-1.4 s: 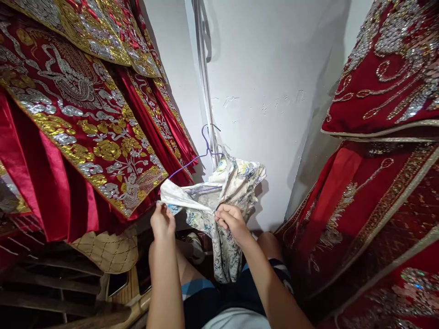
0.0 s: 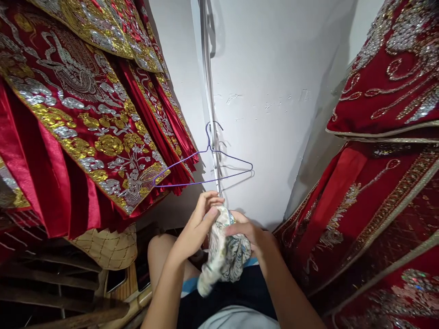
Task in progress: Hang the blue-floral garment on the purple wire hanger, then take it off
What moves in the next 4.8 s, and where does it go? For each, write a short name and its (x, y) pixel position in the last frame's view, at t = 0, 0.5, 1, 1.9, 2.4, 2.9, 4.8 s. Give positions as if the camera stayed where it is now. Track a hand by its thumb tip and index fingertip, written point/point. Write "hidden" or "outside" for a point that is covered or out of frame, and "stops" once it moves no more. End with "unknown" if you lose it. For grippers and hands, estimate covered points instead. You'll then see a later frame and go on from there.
white blouse with blue floral print: (225, 250) (231, 232) (212, 227) (218, 217) (227, 207) (222, 211) (217, 200)
purple wire hanger: (207, 164) (207, 164) (207, 164) (207, 164) (207, 164) (207, 164) (204, 148)
left hand: (218, 210)/(221, 200) (191, 247)/(185, 253) (171, 217)/(168, 226) (190, 172)/(187, 170) (176, 165)/(178, 164) (175, 177)/(176, 178) (200, 210)/(195, 204)
right hand: (224, 229)/(217, 222) (245, 190)/(243, 192) (231, 184)/(227, 185) unknown

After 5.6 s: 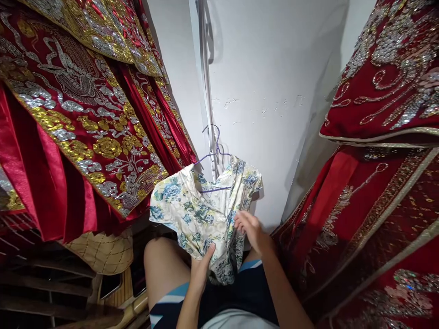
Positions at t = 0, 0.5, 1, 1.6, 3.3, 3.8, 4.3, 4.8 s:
white blouse with blue floral print: (209, 216) (209, 213) (217, 202) (222, 210) (225, 244) (243, 235) (239, 263) (220, 233)
left hand: (212, 243)/(203, 232) (202, 241)/(185, 237) (228, 230)/(228, 237) (218, 195)/(221, 194) (214, 214)/(217, 217) (242, 241)/(251, 241) (215, 240)/(210, 249) (188, 232)/(180, 243)
right hand: (238, 214)/(238, 224) (229, 221)/(229, 234) (230, 204)/(227, 211) (231, 173)/(229, 182) (233, 215)/(230, 229) (256, 203)/(234, 212) (231, 251)/(226, 245) (235, 190)/(228, 185)

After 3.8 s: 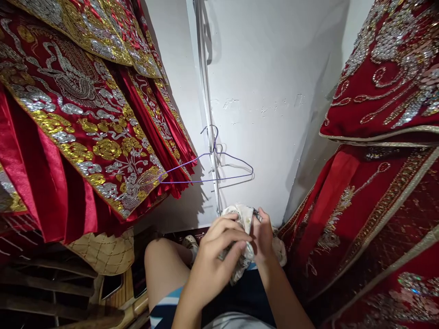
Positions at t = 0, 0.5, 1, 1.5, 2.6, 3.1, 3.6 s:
white blouse with blue floral print: (241, 236) (237, 264) (220, 234) (210, 235) (219, 216) hidden hidden
left hand: (241, 242)/(250, 242) (214, 241)/(209, 250) (188, 233)/(180, 243) (174, 222)/(170, 228) (180, 175)/(179, 182) unknown
right hand: (255, 203)/(233, 212) (229, 252)/(225, 246) (235, 191)/(227, 186) (232, 187)/(238, 193) (265, 174)/(261, 169) unknown

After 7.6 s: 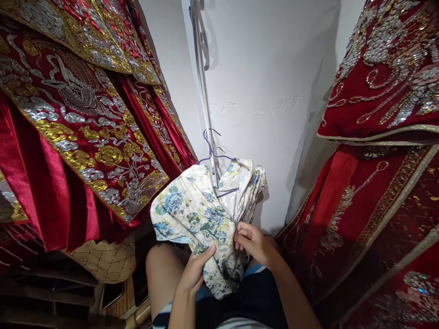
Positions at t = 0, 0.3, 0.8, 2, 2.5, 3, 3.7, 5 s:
white blouse with blue floral print: (211, 219) (210, 220) (212, 217) (213, 216) (216, 215) (222, 211) (235, 248) (213, 229)
left hand: (215, 245)/(213, 243) (212, 245)/(211, 241) (199, 237)/(188, 228) (206, 193)/(205, 186) (179, 172)/(182, 175) (175, 217)/(176, 210) (236, 224)/(240, 230) (173, 208)/(177, 199)
right hand: (232, 237)/(236, 242) (230, 233)/(235, 243) (225, 235)/(228, 243) (215, 176)/(216, 181) (215, 195)/(219, 200) (222, 220)/(224, 228) (236, 212)/(227, 224) (234, 186)/(243, 191)

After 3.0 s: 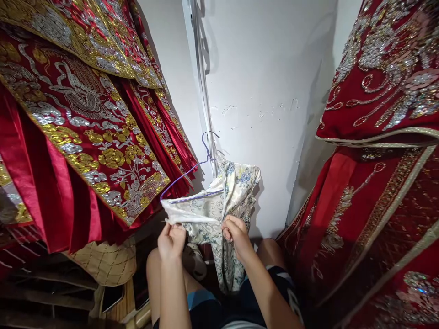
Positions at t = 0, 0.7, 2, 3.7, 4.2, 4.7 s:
white blouse with blue floral print: (223, 212) (237, 249) (214, 231) (232, 214) (230, 218) (226, 206)
purple wire hanger: (204, 175) (204, 175) (204, 175) (204, 175) (212, 168) (199, 157)
left hand: (176, 219)/(177, 211) (237, 225)/(241, 231) (174, 209)/(179, 200) (174, 182)/(172, 181) (178, 176)/(184, 180) (183, 170)/(179, 175)
right hand: (223, 222)/(225, 229) (237, 214)/(228, 225) (234, 187)/(243, 193) (259, 172)/(258, 174) unknown

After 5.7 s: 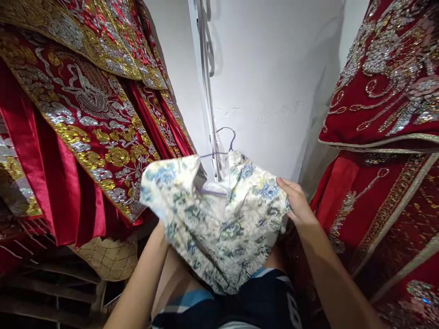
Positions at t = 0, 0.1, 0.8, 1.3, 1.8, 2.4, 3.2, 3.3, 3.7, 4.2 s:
white blouse with blue floral print: (218, 219) (220, 210) (220, 223) (212, 220) (214, 215) (220, 208) (222, 219) (223, 217) (220, 204) (226, 218)
purple wire hanger: (218, 168) (219, 157) (220, 165) stops
left hand: (177, 186)/(195, 185) (168, 197)/(191, 194) (208, 241)/(202, 232) (215, 243)/(209, 234) (218, 243)/(203, 236) (231, 232)/(231, 237) (221, 173)/(223, 173) (221, 171)/(222, 176) (166, 172)/(167, 176) (187, 218)/(185, 220)
right hand: (273, 179)/(269, 183) (271, 170)/(267, 175) (281, 202)/(277, 205) (223, 229)/(228, 238) (232, 233)/(237, 241) (227, 196)/(229, 199) (225, 172)/(231, 177) (223, 176)/(228, 180) (226, 203)/(231, 208) (232, 221)/(237, 226)

